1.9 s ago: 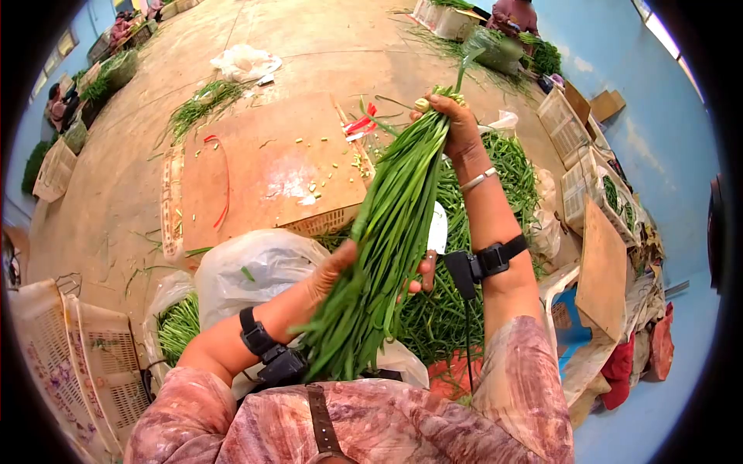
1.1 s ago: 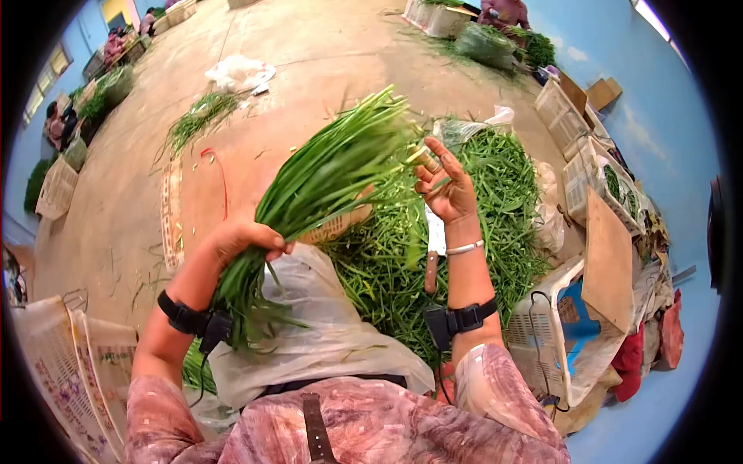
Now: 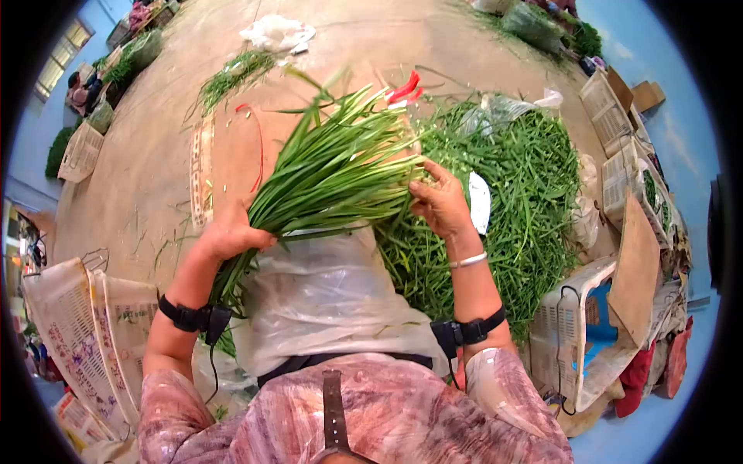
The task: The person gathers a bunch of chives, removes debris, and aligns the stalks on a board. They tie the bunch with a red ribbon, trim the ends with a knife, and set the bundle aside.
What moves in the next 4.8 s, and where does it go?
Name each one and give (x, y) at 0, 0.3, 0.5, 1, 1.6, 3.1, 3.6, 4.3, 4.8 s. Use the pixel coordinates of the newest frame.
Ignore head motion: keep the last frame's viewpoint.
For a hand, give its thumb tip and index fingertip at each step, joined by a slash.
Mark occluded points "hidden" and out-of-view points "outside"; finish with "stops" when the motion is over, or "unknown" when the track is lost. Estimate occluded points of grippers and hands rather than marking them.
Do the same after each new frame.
bunch of green chives: (316, 183) (320, 199) (322, 202) (322, 202) (327, 187) (316, 200) (316, 202) (314, 207) (312, 207)
left hand: (274, 230)/(282, 203) (281, 247)/(290, 222) (283, 248)/(294, 223) (285, 247)/(294, 222) (273, 232)/(286, 205) (269, 226)/(272, 194) (269, 228)/(274, 194) (261, 229)/(265, 192) (262, 229)/(267, 193)
right hand: (408, 179)/(412, 157) (408, 190)/(407, 174) (419, 180)/(418, 168) (417, 188)/(416, 183) (412, 181)/(413, 176) (412, 200)/(416, 190) (475, 218)/(486, 215) (427, 181)/(425, 184) (428, 206)/(433, 191)

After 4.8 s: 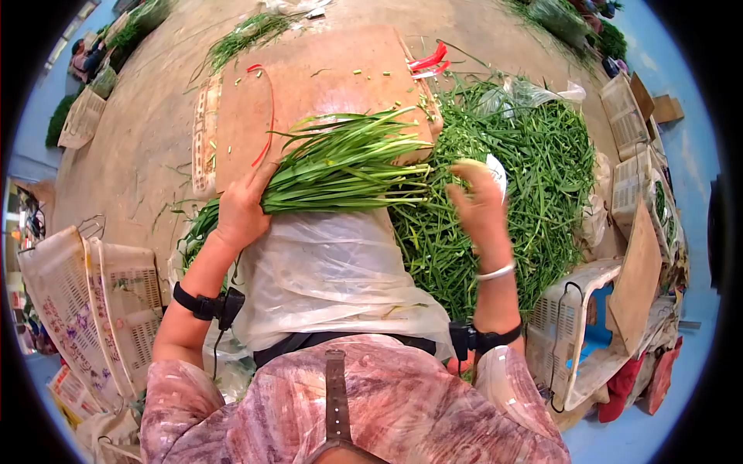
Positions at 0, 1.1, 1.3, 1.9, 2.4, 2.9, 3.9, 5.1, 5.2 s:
bunch of green chives: (325, 174) (310, 181) (305, 187) (304, 188) (305, 188) (294, 189) (295, 190) (280, 204) (283, 203)
left hand: (269, 195)/(277, 156) (245, 186)/(252, 152) (244, 195)/(264, 165) (241, 196)/(271, 171) (243, 195)/(272, 171) (245, 194)/(273, 169) (243, 200)/(260, 175) (240, 194)/(244, 159) (240, 195)/(246, 160)
right hand: (451, 185)/(458, 169) (421, 203)/(420, 188) (431, 215)/(428, 208) (424, 144)/(417, 140) (406, 166)/(407, 168) (398, 201)/(388, 189) (371, 160)/(372, 148) (369, 169)/(366, 152) (344, 189)/(342, 171)

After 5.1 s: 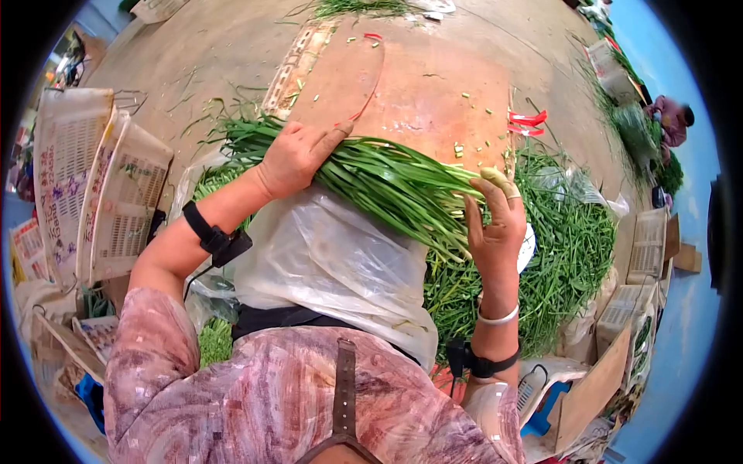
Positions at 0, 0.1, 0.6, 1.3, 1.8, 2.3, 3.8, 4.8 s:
bunch of green chives: (366, 180) (363, 179) (366, 178) (370, 157) (363, 171) (366, 178) (378, 189) (371, 191)
left hand: (324, 148)/(352, 118) (323, 148)/(352, 120) (316, 151)/(349, 123) (312, 150)/(332, 108) (308, 160)/(338, 131) (315, 154)/(338, 130) (322, 159)/(348, 136) (318, 158)/(347, 138)
right hand: (463, 194)/(470, 179) (434, 199)/(442, 183) (568, 221)/(561, 218) (479, 225)/(487, 209) (511, 227)/(509, 216) (413, 202)/(411, 208) (467, 253)/(466, 256) (513, 230)/(515, 226)

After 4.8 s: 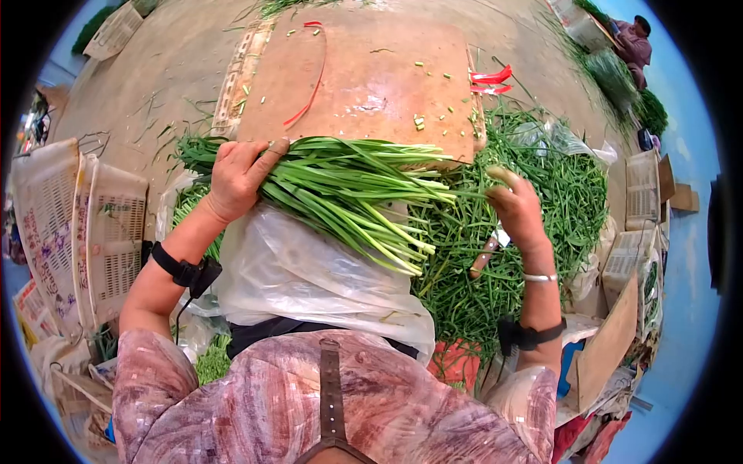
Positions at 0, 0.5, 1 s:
bunch of green chives: (325, 186) (335, 180) (352, 127)
left hand: (265, 164)/(287, 137) (267, 161)/(291, 129) (271, 202)/(304, 162)
right hand: (490, 197)/(492, 193) (438, 190)/(443, 161) (517, 84)/(510, 92)

